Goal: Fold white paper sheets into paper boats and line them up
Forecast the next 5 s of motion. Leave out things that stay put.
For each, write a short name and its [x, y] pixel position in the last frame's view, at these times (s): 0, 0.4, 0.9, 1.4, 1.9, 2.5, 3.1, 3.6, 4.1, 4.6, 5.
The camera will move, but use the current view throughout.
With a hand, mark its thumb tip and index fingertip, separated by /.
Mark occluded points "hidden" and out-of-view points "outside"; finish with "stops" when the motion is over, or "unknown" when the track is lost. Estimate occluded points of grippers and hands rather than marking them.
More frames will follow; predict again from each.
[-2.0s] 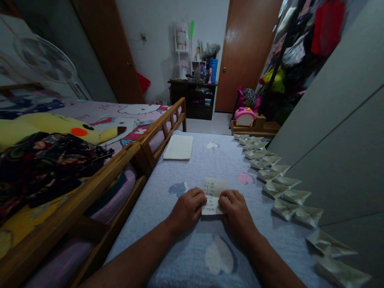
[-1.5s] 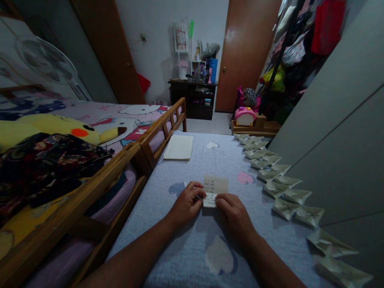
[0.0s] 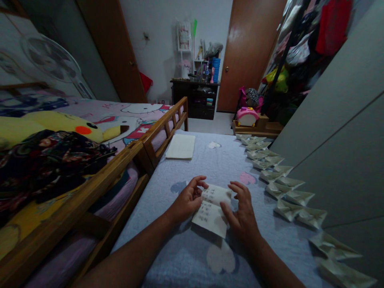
left hand: [205, 201]/[207, 180] [207, 201]/[205, 177] [204, 205]/[208, 190] [203, 197]/[209, 189] [215, 209]/[220, 204] [211, 206]/[217, 197] stops
right hand: [225, 203]/[228, 188] [222, 199]/[224, 189] [225, 196]/[228, 184] [224, 197]/[224, 186] [223, 196]/[221, 195] [221, 200]/[218, 202] [218, 202]/[215, 204] stops

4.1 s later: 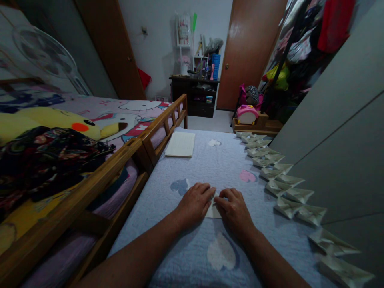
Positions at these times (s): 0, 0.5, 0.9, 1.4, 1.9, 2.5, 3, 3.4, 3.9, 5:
right hand: [217, 201]/[215, 204] [216, 201]/[214, 204] [217, 202]/[213, 203] [218, 206]/[212, 202] [217, 206]/[213, 203] [216, 205]/[213, 203] [219, 205]/[213, 205] [223, 205]/[220, 207] [220, 204]/[219, 209] [222, 209]/[218, 211]

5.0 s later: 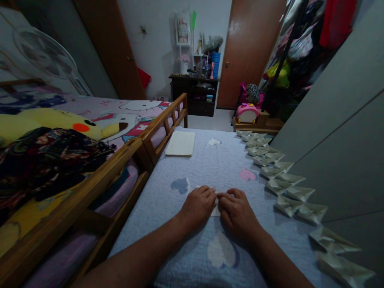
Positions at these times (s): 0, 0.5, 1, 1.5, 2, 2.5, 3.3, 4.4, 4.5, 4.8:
white paper sheet with printed characters: [217, 206] [218, 205] [218, 205] [208, 201] [208, 204] [209, 209] [211, 204] [215, 207] stops
left hand: [214, 202]/[217, 196] [213, 203]/[217, 200] [213, 203]/[218, 199] [204, 192]/[199, 185] [208, 196]/[205, 186] [207, 196]/[206, 193] [208, 190]/[209, 190] [212, 200]/[212, 204] stops
right hand: [222, 207]/[218, 209] [226, 212]/[228, 219] [228, 206]/[231, 214] [217, 200]/[215, 205] [217, 200]/[211, 188] [216, 199]/[212, 185] [220, 187]/[218, 195] [218, 198]/[215, 199] stops

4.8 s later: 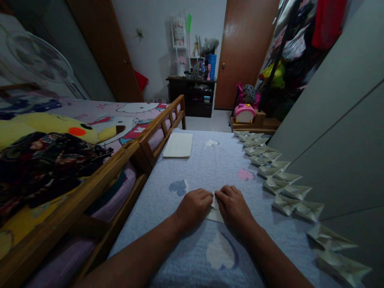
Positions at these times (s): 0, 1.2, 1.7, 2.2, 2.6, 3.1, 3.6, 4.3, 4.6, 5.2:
right hand: [217, 199]/[214, 200] [219, 199]/[214, 195] [216, 200]/[211, 198] [219, 200]/[212, 192] [217, 199]/[211, 196] [214, 202]/[210, 202] [209, 210]/[204, 201] [211, 208]/[213, 192] [213, 212]/[214, 190] [216, 211]/[210, 194]

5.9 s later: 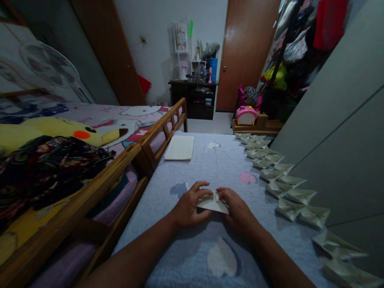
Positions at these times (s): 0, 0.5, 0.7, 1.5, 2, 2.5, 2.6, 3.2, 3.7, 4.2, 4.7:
white paper sheet with printed characters: [213, 204] [211, 202] [209, 202] [206, 200] [206, 200] [207, 201] stops
left hand: [208, 213]/[214, 195] [206, 215]/[211, 202] [204, 214]/[208, 202] [202, 208]/[205, 197] [197, 203]/[201, 204] [201, 209]/[208, 203] [202, 210]/[210, 200] [203, 206]/[205, 207] [201, 206]/[203, 207] [198, 199]/[195, 204] [195, 199]/[191, 203]
right hand: [226, 212]/[218, 203] [217, 214]/[215, 206] [217, 213]/[215, 207] [212, 212]/[210, 203] [214, 203]/[211, 206] [213, 207]/[210, 211] [213, 207]/[209, 211] [213, 206]/[210, 211] [214, 205]/[212, 209] [216, 200]/[215, 203] [216, 198]/[216, 202]

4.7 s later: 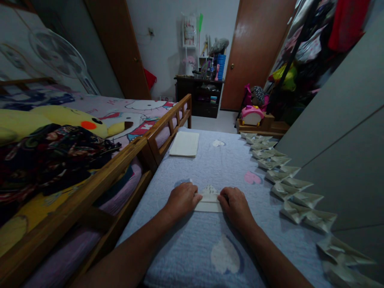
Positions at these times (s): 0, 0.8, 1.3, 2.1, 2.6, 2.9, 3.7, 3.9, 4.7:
white paper sheet with printed characters: [209, 200] [211, 199] [209, 197] [211, 200] [215, 198] [216, 199] [217, 192] [219, 188] [218, 194]
left hand: [200, 195]/[196, 199] [203, 203]/[203, 206] [201, 209]/[210, 201] [185, 212]/[196, 203] [208, 203]/[212, 185] [211, 208]/[218, 186] [217, 184]/[211, 185] [218, 183]/[214, 184] [208, 195]/[211, 197]
right hand: [221, 196]/[220, 199] [218, 201]/[217, 205] [214, 198]/[217, 197] [231, 197]/[226, 182] [225, 197]/[227, 197] [225, 200]/[225, 201] [217, 199]/[215, 190] [215, 201]/[213, 195] [231, 202]/[226, 201]

